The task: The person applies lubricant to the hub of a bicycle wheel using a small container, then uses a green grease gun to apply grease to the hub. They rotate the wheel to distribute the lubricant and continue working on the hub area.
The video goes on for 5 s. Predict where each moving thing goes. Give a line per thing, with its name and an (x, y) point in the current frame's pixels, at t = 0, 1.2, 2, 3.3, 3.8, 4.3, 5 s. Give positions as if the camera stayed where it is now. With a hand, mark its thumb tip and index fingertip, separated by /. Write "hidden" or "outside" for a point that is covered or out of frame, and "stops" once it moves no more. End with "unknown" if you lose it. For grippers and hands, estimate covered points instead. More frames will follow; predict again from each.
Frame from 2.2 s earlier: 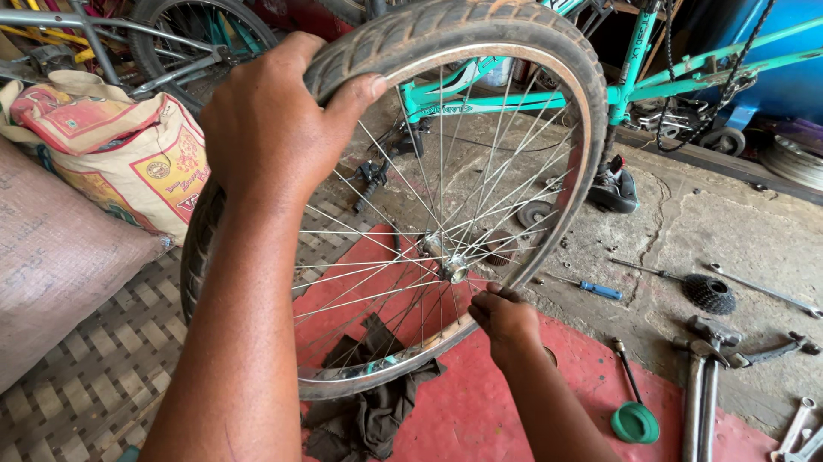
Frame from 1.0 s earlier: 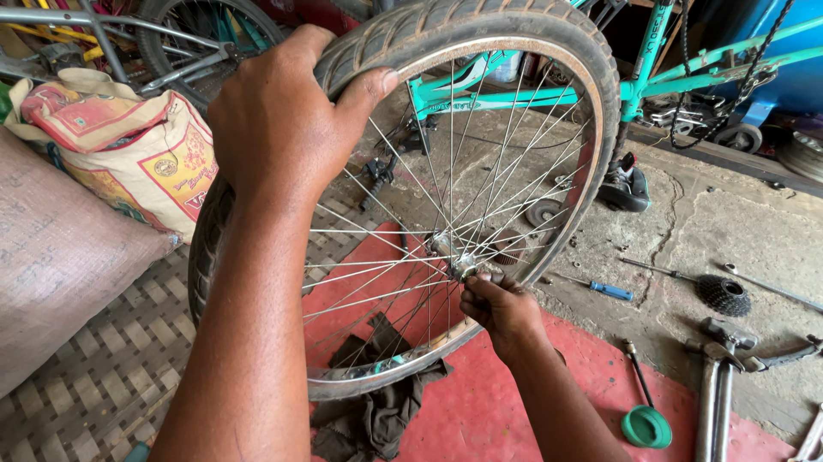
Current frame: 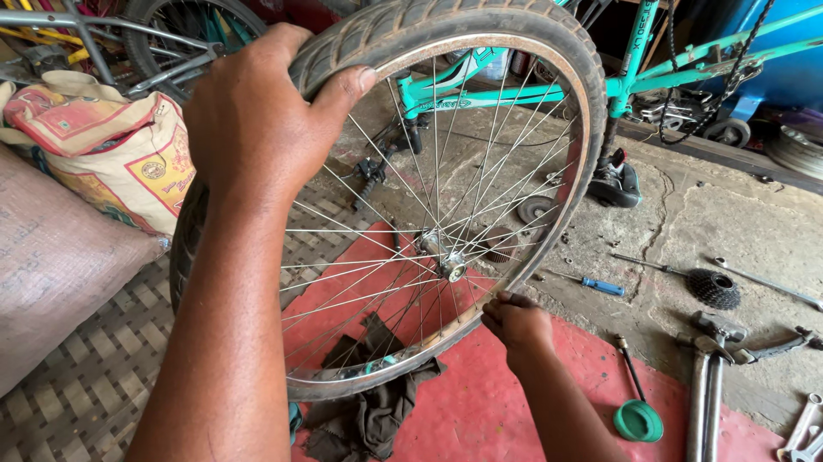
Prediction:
bicycle wheel with tyre: (401, 209) (418, 209) (410, 207) (433, 204) hidden hidden (438, 203)
small clear plastic packet: hidden hidden hidden (578, 438) (569, 422) (559, 408) (576, 341)
left hand: (368, 77)/(308, 44) (364, 59)/(328, 9) (389, 79)/(346, 19) (428, 67)/(392, 59) unknown
right hand: (496, 300)/(497, 292) (501, 323)/(504, 311) (495, 280)/(499, 274) (580, 389)/(588, 384) (568, 408)/(576, 405) (562, 405)/(566, 406) (586, 342)/(578, 344)

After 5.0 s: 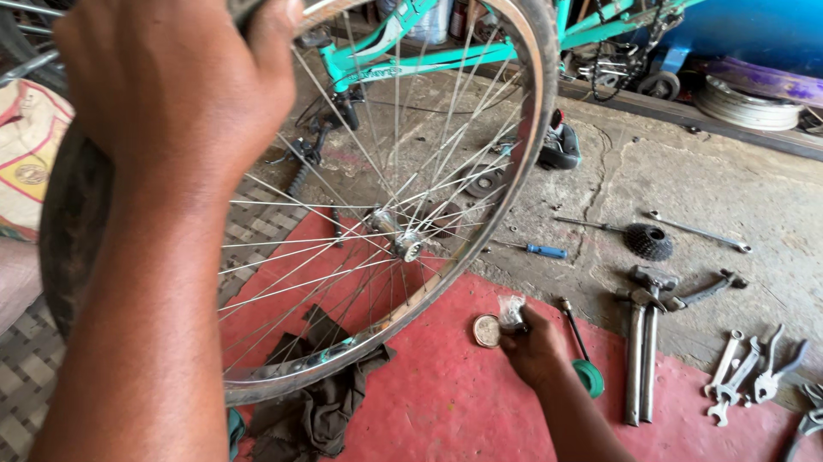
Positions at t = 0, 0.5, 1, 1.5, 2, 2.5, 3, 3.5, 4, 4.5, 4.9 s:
bicycle wheel with tyre: (321, 186) (312, 198) (326, 243) (296, 267) (279, 238) (286, 220) (284, 217) (304, 216) (318, 211) (364, 185) (357, 213)
small clear plastic packet: (511, 312) (570, 379) stops
left hand: (265, 28)/(220, 11) (259, 27)/outside (190, 174)/(61, 63) (86, 291)/outside (139, 163)/(29, 155) (152, 152)/(57, 139) (155, 145)/(60, 135) (182, 138)/(90, 118) (212, 130)/(101, 80) (229, 334)/(166, 276) (262, 289)/(192, 208)
right hand: (529, 308)/(521, 311) (611, 363)/(611, 380) (531, 222)/(525, 216) (471, 235)/(465, 235) (405, 264)/(408, 256) (386, 256)/(393, 254) (415, 260)/(416, 252) (397, 256)/(402, 250) (409, 266)/(421, 261) (482, 267)/(484, 267) (465, 270)/(464, 262)

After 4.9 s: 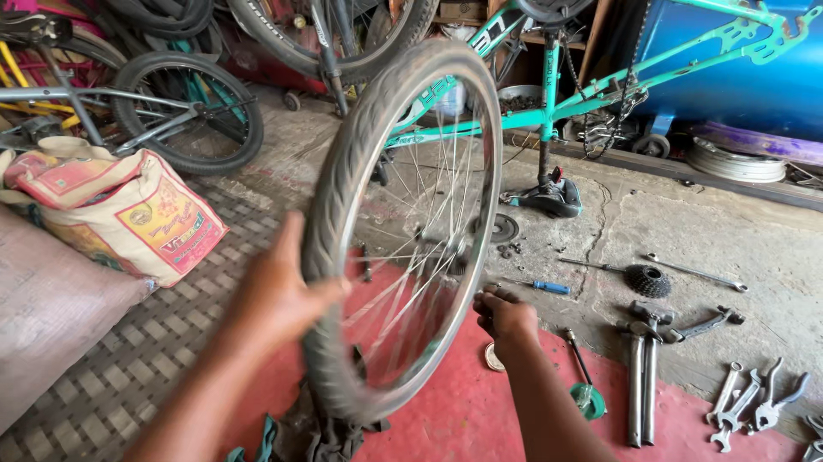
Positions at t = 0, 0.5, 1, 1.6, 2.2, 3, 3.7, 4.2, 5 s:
bicycle wheel with tyre: (405, 234) (402, 243) (388, 236) (362, 241) (364, 227) (363, 226) (334, 230) (308, 254) (215, 250)
left hand: (339, 281)/(300, 225) (337, 190)/(309, 118) (326, 182)/(292, 114) (301, 228)/(259, 147) (295, 174)/(250, 121) (289, 176)/(247, 124) (231, 193)/(191, 149) (194, 224)/(151, 197) (117, 218)/(55, 191)
right hand: (486, 295)/(485, 289) (458, 287)/(463, 284) (460, 288)/(467, 293) (480, 304)/(474, 306) (428, 278)/(431, 275) (463, 283)/(462, 283) (405, 283)/(396, 269) (452, 266)/(446, 263) (443, 250)/(437, 246)

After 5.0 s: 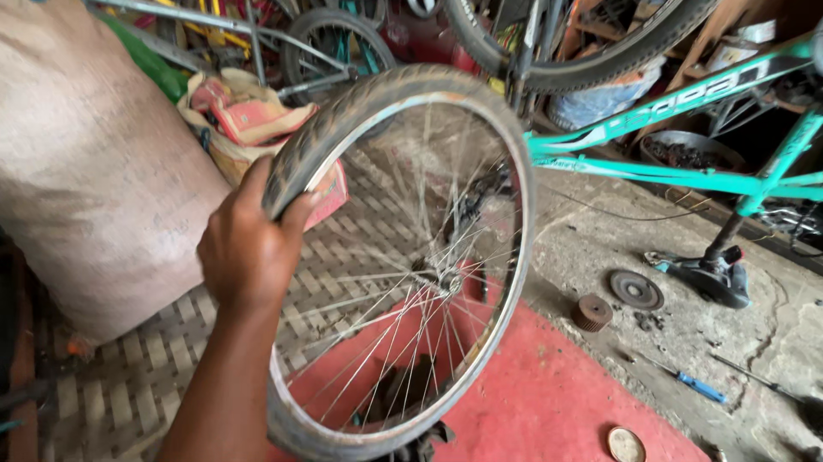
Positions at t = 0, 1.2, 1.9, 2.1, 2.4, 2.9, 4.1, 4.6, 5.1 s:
bicycle wheel with tyre: (399, 263) (456, 243) (441, 242) (432, 241) (431, 241) (430, 242) (423, 245) (425, 245) (464, 278)
left hand: (314, 200)/(266, 154) (403, 154)/(371, 100) (368, 161)/(338, 113) (355, 161)/(325, 117) (354, 163)/(323, 121) (353, 162)/(323, 121) (345, 166)/(313, 123) (347, 166)/(312, 126) (449, 139)/(401, 117)
right hand: (605, 316)/(595, 307) (513, 308)/(500, 295) (488, 307)/(476, 287) (493, 308)/(480, 294) (483, 311)/(473, 285) (469, 320)/(470, 283) (479, 312)/(472, 286) (468, 325)/(466, 290) (575, 287)/(571, 277)

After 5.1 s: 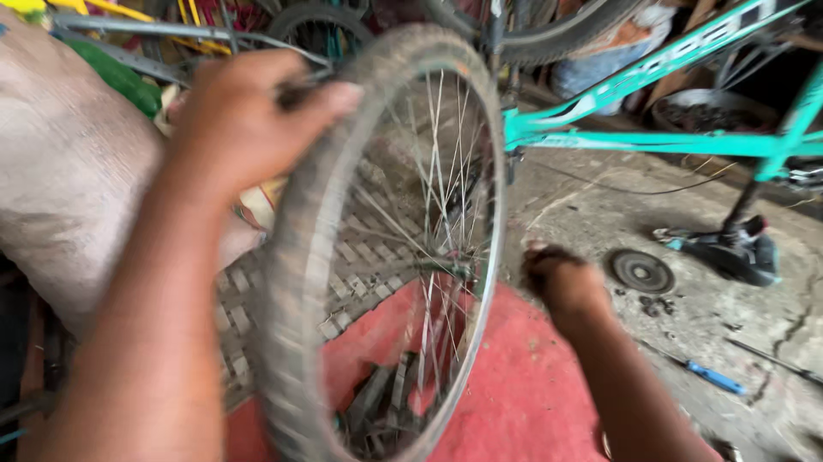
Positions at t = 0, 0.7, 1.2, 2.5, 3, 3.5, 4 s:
bicycle wheel with tyre: (383, 250) (567, 277) (458, 220) (370, 217) (376, 216) (378, 215) (386, 216)
left hand: (345, 106)/(300, 87) (586, 149)/(570, 52) (347, 136)/(310, 124) (248, 176)/(225, 191) (254, 174)/(230, 185) (254, 174)/(231, 186) (269, 170)/(244, 173)
right hand: (538, 258)/(534, 249) outside (542, 315)/(530, 310) (440, 278)/(434, 251) (440, 284)/(432, 254) (438, 288)/(438, 259) (487, 269)/(483, 260)

